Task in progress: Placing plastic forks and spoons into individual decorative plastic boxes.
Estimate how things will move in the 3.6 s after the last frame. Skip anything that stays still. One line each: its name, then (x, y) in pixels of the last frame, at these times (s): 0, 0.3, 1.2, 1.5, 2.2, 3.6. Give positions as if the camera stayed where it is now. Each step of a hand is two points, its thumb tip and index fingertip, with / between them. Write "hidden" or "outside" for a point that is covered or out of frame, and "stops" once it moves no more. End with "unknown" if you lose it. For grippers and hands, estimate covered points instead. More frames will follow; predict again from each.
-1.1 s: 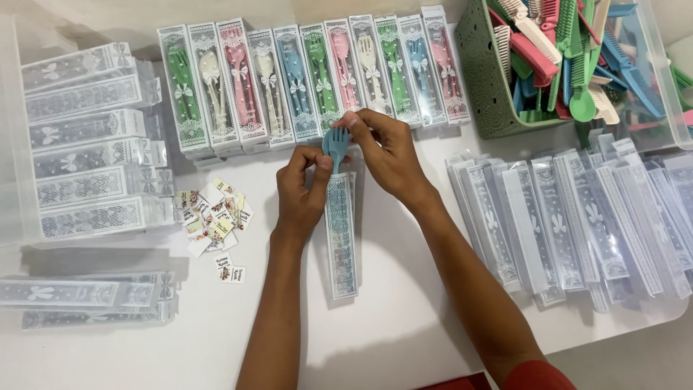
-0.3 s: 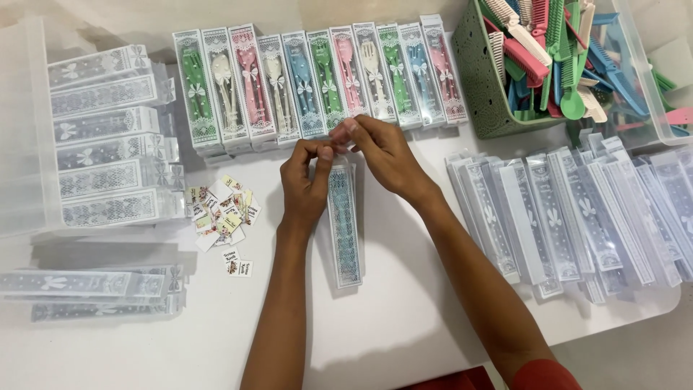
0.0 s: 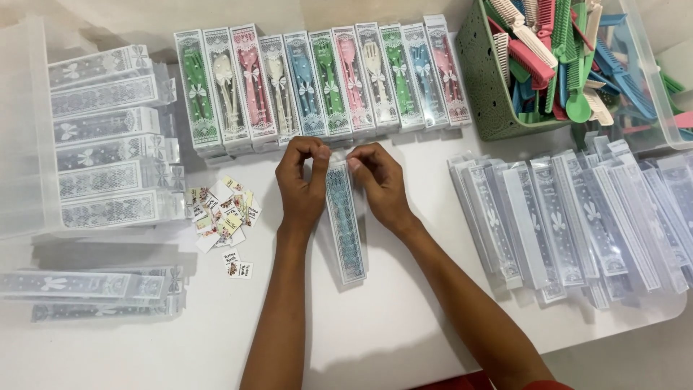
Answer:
clear decorative plastic box: (345, 221) (343, 224) (349, 204) stops
blue plastic fork: (345, 220) (343, 222) (349, 203) stops
left hand: (324, 149)/(321, 157) (327, 150)/(324, 156) (330, 151)/(333, 149) (331, 150)/(333, 154) (337, 150)/(337, 147) (340, 152)/(336, 138)
right hand: (355, 160)/(351, 157) (343, 174)/(338, 160) (352, 160)/(345, 139) (353, 164)/(344, 152) (360, 158)/(354, 129) (356, 156)/(355, 140)

